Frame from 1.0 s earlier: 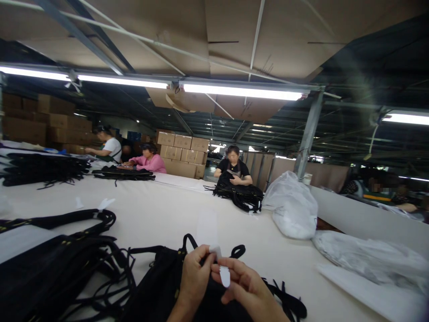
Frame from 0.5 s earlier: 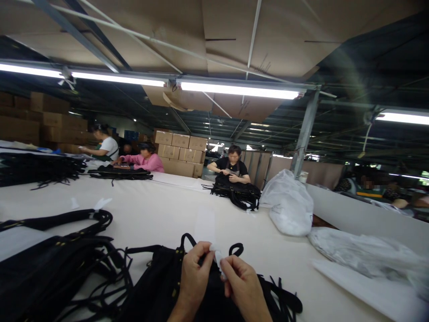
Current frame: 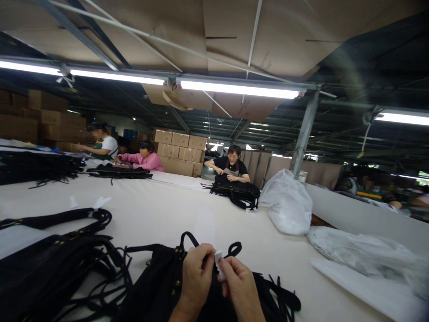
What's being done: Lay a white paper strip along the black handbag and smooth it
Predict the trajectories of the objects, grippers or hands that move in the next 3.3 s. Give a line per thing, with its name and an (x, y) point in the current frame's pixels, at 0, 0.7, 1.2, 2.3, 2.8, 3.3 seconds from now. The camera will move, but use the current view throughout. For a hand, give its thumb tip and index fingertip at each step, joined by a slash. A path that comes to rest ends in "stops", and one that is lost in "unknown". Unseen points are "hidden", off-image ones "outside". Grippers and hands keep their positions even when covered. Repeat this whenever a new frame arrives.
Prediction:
black handbag: (211, 297) (213, 300) (213, 303) (192, 297) (183, 294) (184, 303)
long white paper strip: (204, 224) (204, 224) (204, 224) (204, 224) (197, 235) hidden
small white paper tie: (219, 264) (220, 262) (221, 272) (202, 223) stops
left hand: (210, 254)/(214, 261) (209, 257)/(216, 265) (212, 260)/(219, 272) (203, 263)/(212, 255) (204, 282)/(207, 271) (202, 284)/(203, 271)
right hand: (218, 254)/(222, 277) (224, 251)/(222, 260) (226, 256)/(225, 267) (237, 253)/(237, 243) (211, 247)/(210, 249) unknown

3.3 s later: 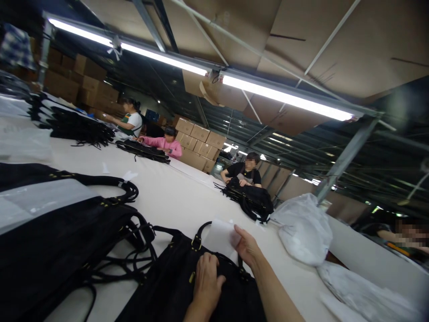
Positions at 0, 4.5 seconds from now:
black handbag: (198, 291) outside
left hand: (217, 279)/(220, 268) outside

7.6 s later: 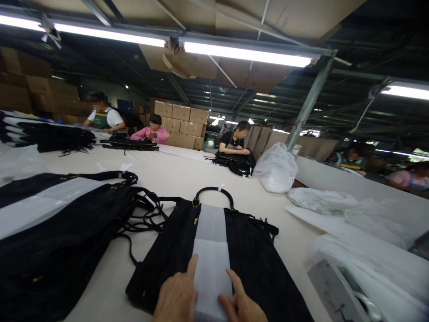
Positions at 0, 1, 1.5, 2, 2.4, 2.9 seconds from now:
long white paper strip: (211, 255) (214, 245) (213, 252) (212, 257) (211, 244) (211, 242)
piece of clear tape: hidden hidden hidden (308, 314) (220, 237) (220, 245)
left hand: (186, 295)/(193, 262) (207, 261)/(215, 259) (208, 262)/(214, 261) (206, 268)/(215, 267) (208, 271)/(218, 258) (213, 276)/(221, 258)
right hand: (226, 292)/(224, 273) (407, 318)/outside unknown

